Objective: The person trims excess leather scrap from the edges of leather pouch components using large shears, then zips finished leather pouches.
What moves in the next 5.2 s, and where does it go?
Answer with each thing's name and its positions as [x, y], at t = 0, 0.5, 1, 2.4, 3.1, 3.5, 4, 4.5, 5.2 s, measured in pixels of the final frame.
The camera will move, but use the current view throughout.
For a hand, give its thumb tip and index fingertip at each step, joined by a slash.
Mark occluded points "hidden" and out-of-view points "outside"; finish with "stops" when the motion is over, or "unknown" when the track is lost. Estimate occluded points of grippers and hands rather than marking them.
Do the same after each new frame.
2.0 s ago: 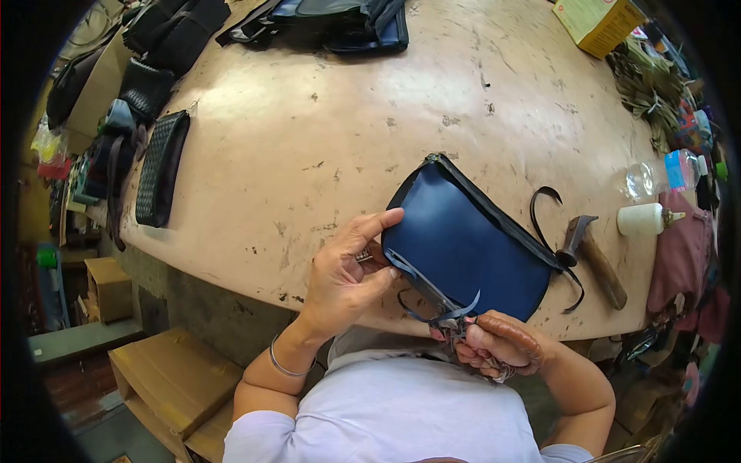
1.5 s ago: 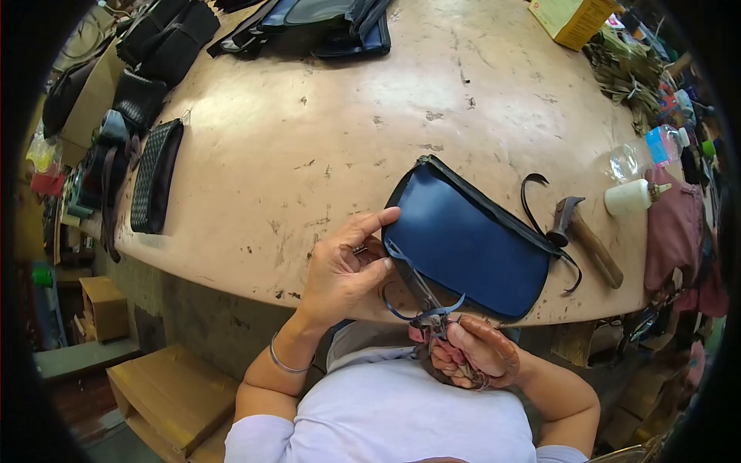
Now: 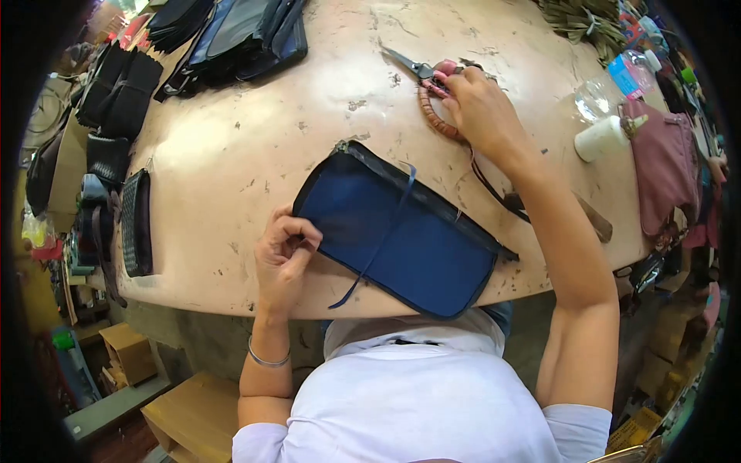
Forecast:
black woven leather zip pouch with blue lining: [397, 231] [439, 208] [525, 163] [436, 132] [471, 107] [446, 170] [445, 198] [447, 215] [440, 224]
thin blue leather scrap strip: [382, 241] [399, 232] [384, 315] [369, 302] stops
left hand: [311, 246]/[315, 235] [376, 245]/[369, 198] [383, 316]/[397, 308] [469, 149]/[473, 139] [493, 92]/[461, 101] [472, 71]/[429, 83] [433, 98]/[417, 128] [438, 99]/[418, 136] [443, 98]/[425, 130]
right hand: [440, 101]/[449, 94] [441, 188]/[442, 127] [544, 186]/[552, 122] [460, 150]/[455, 128] [465, 138]/[455, 106] [473, 198]/[464, 160] [487, 232]/[449, 154] [446, 267]/[451, 210] [445, 279]/[434, 200]

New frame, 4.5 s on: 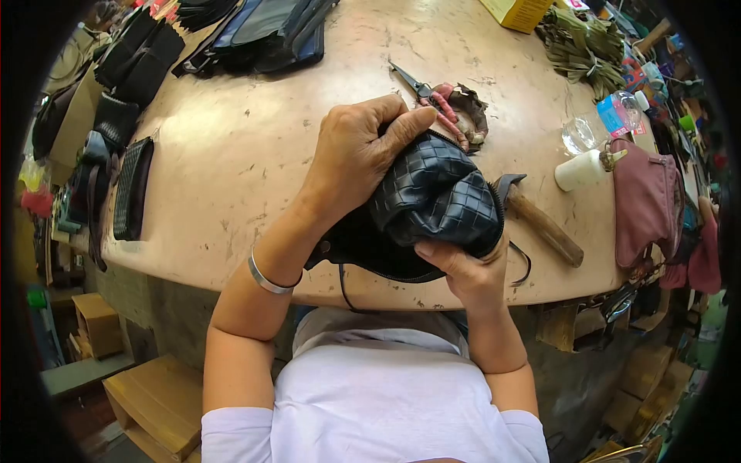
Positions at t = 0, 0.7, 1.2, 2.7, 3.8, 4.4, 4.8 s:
black woven leather zip pouch with blue lining: [423, 208] [416, 219] [427, 231] [442, 228] [459, 208] [453, 228] [399, 297]
left hand: [428, 112]/[407, 142] [434, 114]/[415, 139] [459, 129]/[443, 140] [468, 136]/[468, 139] [443, 171]/[444, 156] [406, 221]/[443, 198] [349, 339]/[389, 354]
right hand: [417, 253]/[427, 204] [415, 264]/[413, 196] [431, 281]/[408, 203] [449, 285]/[435, 196] [518, 175]/[484, 154] [498, 254]/[523, 187] [430, 345]/[449, 327]

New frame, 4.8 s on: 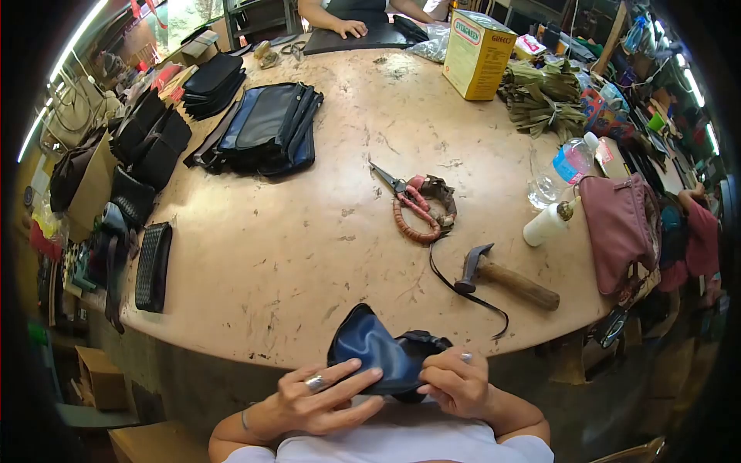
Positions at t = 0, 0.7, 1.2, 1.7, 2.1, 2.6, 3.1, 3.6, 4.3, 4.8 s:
black woven leather zip pouch with blue lining: [384, 357] [393, 340] [401, 341] [408, 341] [409, 361] [415, 331] [420, 325] [438, 284] [441, 295] [432, 288]
left hand: [351, 388]/[380, 396] [369, 360]/[352, 318] [364, 352]/[376, 352] [399, 344]/[396, 345] [402, 305]/[398, 321] [411, 268]/[422, 286] [426, 246]/[425, 274] [403, 316]/[401, 272] [389, 301]/[397, 251] [422, 298]/[417, 258]
right hand: [412, 389]/[424, 375] [418, 356]/[433, 338] [409, 367]/[413, 352] [414, 360]/[421, 349] [442, 387]/[415, 374] [424, 327]/[419, 325] [439, 333]/[415, 310] [477, 288]/[453, 248] [455, 320]/[441, 270] [425, 306]/[418, 268]

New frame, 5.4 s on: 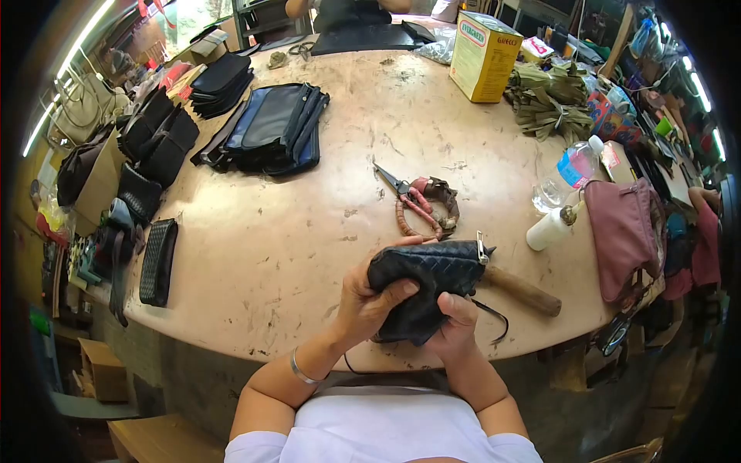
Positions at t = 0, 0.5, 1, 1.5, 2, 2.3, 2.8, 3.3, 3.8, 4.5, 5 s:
black woven leather zip pouch with blue lining: [425, 287] [421, 282] [396, 267] [384, 281] [372, 284] [377, 293] [374, 299] [372, 301] [363, 300] [369, 307] [372, 308]
left hand: [419, 283]/[418, 245] [399, 255]/[414, 248] [369, 232]/[373, 215] [378, 266]/[365, 245] [347, 295]/[348, 274] [355, 339]/[359, 334] [386, 339]/[379, 335] [387, 316]/[385, 313] [383, 333]/[391, 328] [381, 339]/[392, 335] [374, 360]/[368, 343]
right hand: [445, 294]/[411, 259] [453, 269]/[409, 250] [438, 258]/[426, 236] [406, 273]/[400, 261] [385, 316]/[387, 302] [403, 341]/[406, 332] [400, 346]/[402, 339] [394, 345]/[395, 332] [378, 343]/[377, 341] [381, 343]/[383, 334] [388, 344]/[389, 337]

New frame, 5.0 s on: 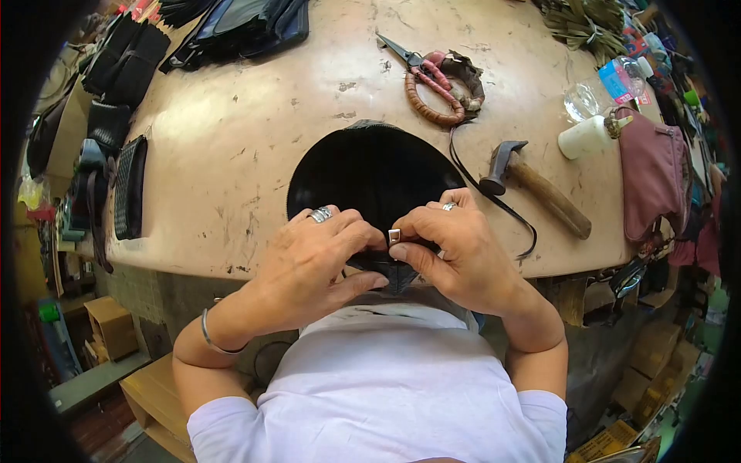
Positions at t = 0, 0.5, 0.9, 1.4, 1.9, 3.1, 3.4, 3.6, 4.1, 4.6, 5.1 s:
black woven leather zip pouch with blue lining: [377, 199] [363, 195] [366, 195] [356, 192] [352, 194] [345, 200] [346, 203] [343, 204] [347, 209] [347, 211] [337, 210]
left hand: [380, 276]/[372, 252] [364, 272]/[366, 264] [358, 273]/[372, 269] [369, 286]/[363, 267] [371, 283]/[360, 260] [355, 280]/[355, 279] [365, 278]/[361, 265] [362, 282]/[358, 270] [368, 276]/[369, 254] [368, 274]/[357, 257] [357, 287]/[361, 269]
right hand: [400, 253]/[403, 243] [405, 281]/[399, 273] [410, 290]/[401, 281] [396, 270]/[399, 265] [389, 268]/[389, 258] [383, 251]/[367, 225] [389, 235]/[374, 218] [400, 250]/[390, 236] [395, 268]/[398, 257] [397, 272]/[400, 254] [385, 277]/[392, 264]

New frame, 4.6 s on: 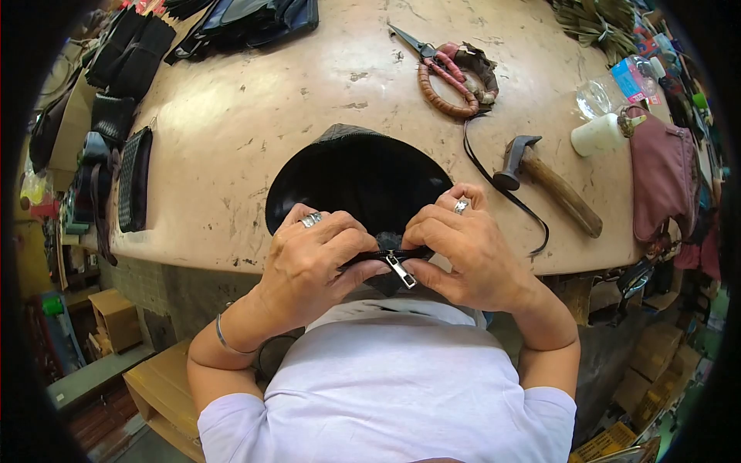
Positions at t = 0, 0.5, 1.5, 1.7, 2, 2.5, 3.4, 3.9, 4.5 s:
black woven leather zip pouch with blue lining: [360, 203] [349, 201] [322, 252] [330, 237] [357, 230] [358, 222] [372, 233] [372, 234] [358, 203]
left hand: [381, 268]/[370, 250] [369, 282]/[374, 263] [232, 199]/[246, 207] [249, 185]/[263, 198] [289, 197]/[290, 200] [293, 202]/[284, 207] [300, 197]/[286, 204] [300, 197]/[286, 205] [288, 185]/[269, 157]
right hand: [410, 267]/[414, 249] [398, 272]/[406, 259] [384, 219]/[405, 215] [409, 202]/[422, 204] [428, 185]/[436, 189] [428, 191]/[439, 196] [443, 176]/[440, 177] [447, 188]/[437, 168] [446, 170]/[443, 129]

